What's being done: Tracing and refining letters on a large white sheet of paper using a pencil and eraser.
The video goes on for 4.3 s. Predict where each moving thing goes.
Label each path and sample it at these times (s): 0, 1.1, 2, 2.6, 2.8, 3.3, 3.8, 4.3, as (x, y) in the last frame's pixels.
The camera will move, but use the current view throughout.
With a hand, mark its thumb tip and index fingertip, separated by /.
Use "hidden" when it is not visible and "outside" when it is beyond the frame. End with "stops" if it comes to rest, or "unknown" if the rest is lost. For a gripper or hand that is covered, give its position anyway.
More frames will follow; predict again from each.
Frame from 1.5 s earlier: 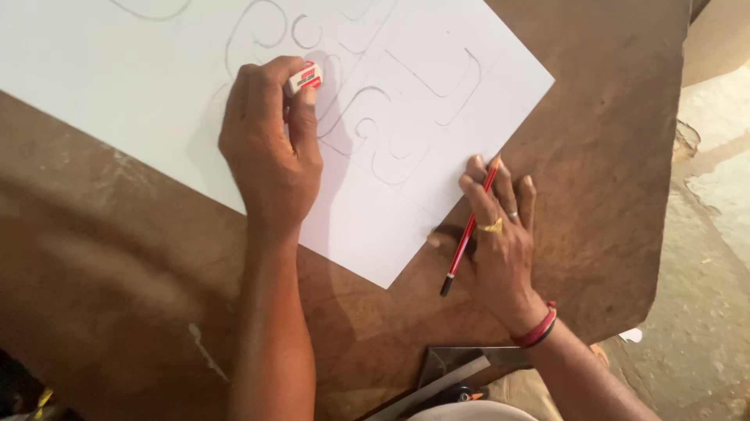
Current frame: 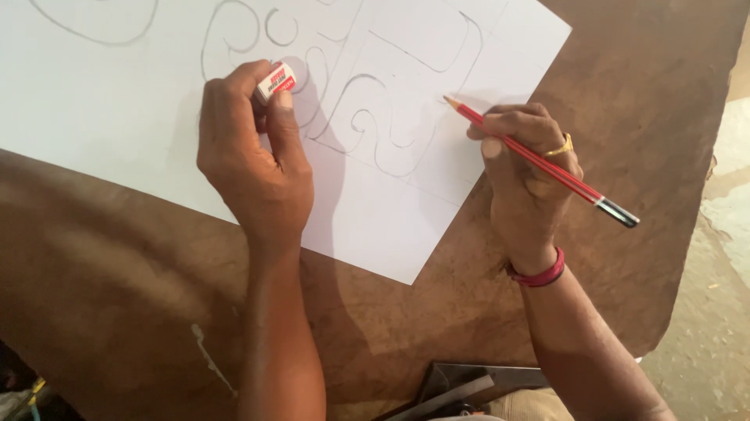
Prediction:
red pencil with black end: (541, 161) (543, 162) (545, 171) (544, 177) (545, 173) (545, 166) stops
right hand: (486, 133)/(490, 130) (492, 139)/(490, 135) (491, 148)/(490, 149) (489, 156)/(487, 154) (491, 153)/(492, 150) (493, 144)/(494, 140) stops

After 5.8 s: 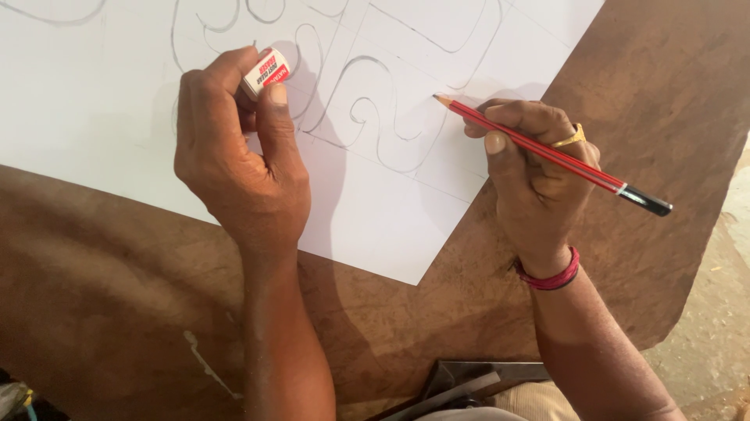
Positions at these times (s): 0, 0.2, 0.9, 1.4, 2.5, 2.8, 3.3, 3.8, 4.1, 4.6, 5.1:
red pencil with black end: (552, 153) (551, 154) (552, 164) (548, 172) (532, 184) (527, 181) (537, 146) (533, 84) (528, 82) (535, 91) (536, 106)
white eraser in red-printed sleeve: (266, 72) (266, 72) (265, 72) (266, 67) (270, 65) (271, 64) (269, 60) (271, 52) stops
left hand: (271, 76)/(260, 64) (270, 76)/(259, 64) (267, 76)/(259, 64) (267, 78)/(260, 59) (273, 68)/(265, 60) (271, 75)/(265, 57) (275, 66)/(263, 50) (277, 61)/(269, 42) (276, 55)/(264, 38) (275, 53)/(267, 40) (274, 57)/(266, 44)
right hand: (494, 127)/(497, 115) (493, 129)/(495, 124) (491, 137)/(493, 128) (487, 144)/(487, 135) (468, 159)/(469, 151) (468, 157)/(465, 151) (474, 124)/(487, 110) (461, 64)/(466, 54) (460, 61)/(463, 48) (468, 68)/(467, 58) (468, 85)/(471, 74)

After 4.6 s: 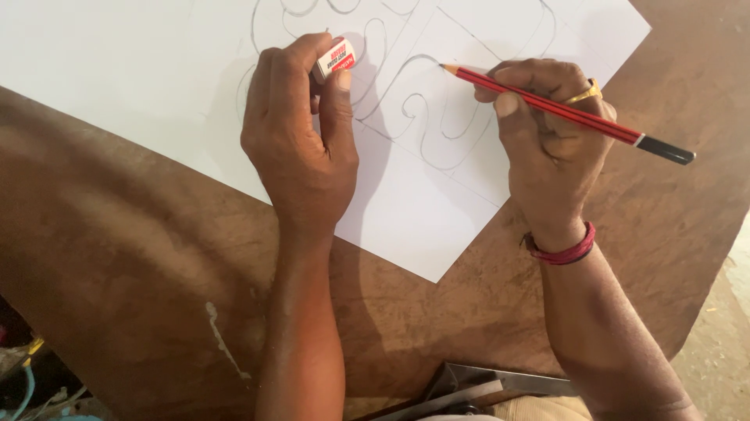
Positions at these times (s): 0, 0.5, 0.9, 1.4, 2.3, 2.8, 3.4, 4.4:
red pencil with black end: (567, 112) (567, 127) (566, 142) (561, 156) (558, 175) (559, 188) (475, 208) (476, 209)
white eraser in red-printed sleeve: (334, 58) (332, 63) (334, 66) (332, 66) (331, 65) (332, 67) (429, 122) (441, 120)
left hand: (338, 65)/(334, 53) (336, 68)/(332, 57) (340, 71)/(334, 59) (338, 70)/(333, 57) (340, 67)/(332, 57) (339, 72)/(334, 58) (430, 129)/(433, 108) (443, 122)/(440, 113)
right hand: (505, 89)/(506, 80) (504, 105)/(508, 95) (507, 119)/(510, 112) (502, 132)/(502, 132) (498, 151)/(498, 146) (530, 167)/(531, 136) (434, 226)/(462, 174) (433, 228)/(461, 177)

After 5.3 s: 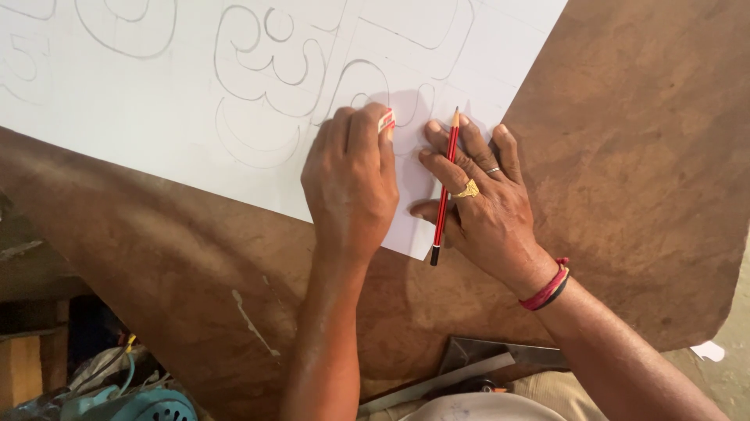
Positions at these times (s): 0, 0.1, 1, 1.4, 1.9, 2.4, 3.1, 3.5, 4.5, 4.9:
red pencil with black end: (445, 187) (445, 188) (442, 190) (443, 193) (431, 229) (588, 203) (617, 208) (609, 206) (637, 225) (535, 202)
white eraser in red-printed sleeve: (386, 120) (388, 132) (389, 141) (299, 127) (277, 152) (394, 224) (409, 239) (415, 245) (407, 243) (406, 235)
large white paper sheet with outlined letters: (199, 68) (199, 68) (199, 68) (199, 68) (183, 40) (222, 111) (231, 163) (247, 220) stops
left hand: (388, 127)/(383, 112) (389, 139)/(385, 122) (389, 143)/(387, 129) (303, 135)/(305, 118) (279, 158)/(271, 142) (399, 228)/(397, 218) (410, 244)/(409, 231) (419, 253)/(418, 238) (411, 248)/(409, 235) (413, 242)/(412, 229)
right hand: (414, 209)/(425, 157) (413, 207)/(425, 157) (414, 209)/(423, 162) (411, 214)/(425, 165) (409, 243)/(414, 200) (562, 196)/(574, 160) (580, 199)/(613, 159) (576, 196)/(607, 158) (614, 209)/(631, 180) (491, 212)/(522, 163)

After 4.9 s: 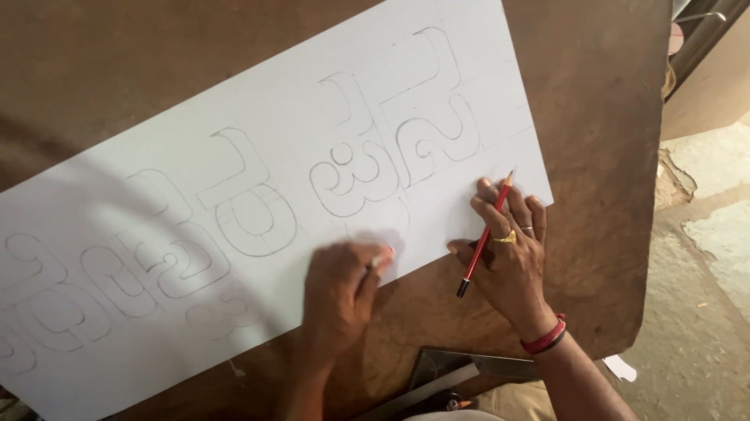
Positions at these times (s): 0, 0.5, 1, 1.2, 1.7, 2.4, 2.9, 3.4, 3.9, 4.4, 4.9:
red pencil with black end: (486, 234) (480, 239) (486, 243) (485, 241) (492, 236) (519, 190) (503, 165) stops
white eraser in red-printed sleeve: (380, 258) (304, 41) (298, 51) (297, 52) (294, 56) (308, 64) stops
left hand: (386, 266)/(385, 253) (315, 46)/(303, 36) (306, 55)/(292, 43) (307, 53)/(292, 44) (302, 60)/(289, 45) (318, 63)/(302, 53) (312, 69)/(300, 58) stops
right hand: (451, 243)/(475, 201) (447, 245)/(471, 205) (452, 247)/(474, 209) (450, 248)/(472, 210) (463, 224)/(467, 192) (485, 173)/(483, 162) (468, 148)/(472, 141) (474, 153)/(474, 138) (470, 149)/(473, 142) (467, 150)/(467, 142) (475, 148)/(475, 141)

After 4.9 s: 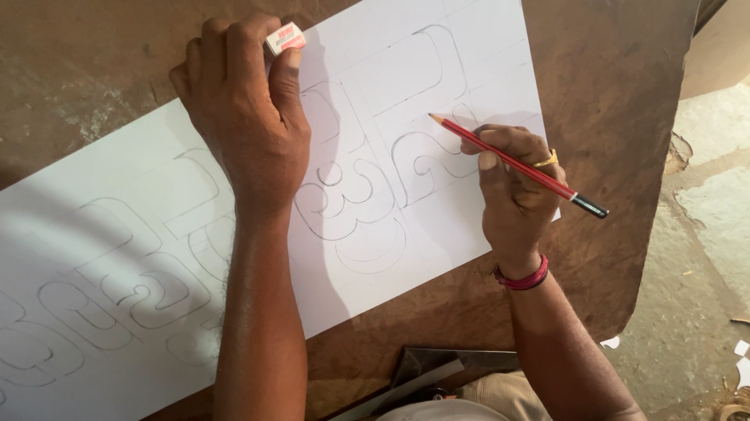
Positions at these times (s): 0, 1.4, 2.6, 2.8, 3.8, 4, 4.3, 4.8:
red pencil with black end: (518, 165) (515, 163) (515, 175) (519, 176) (534, 158) (528, 153) stops

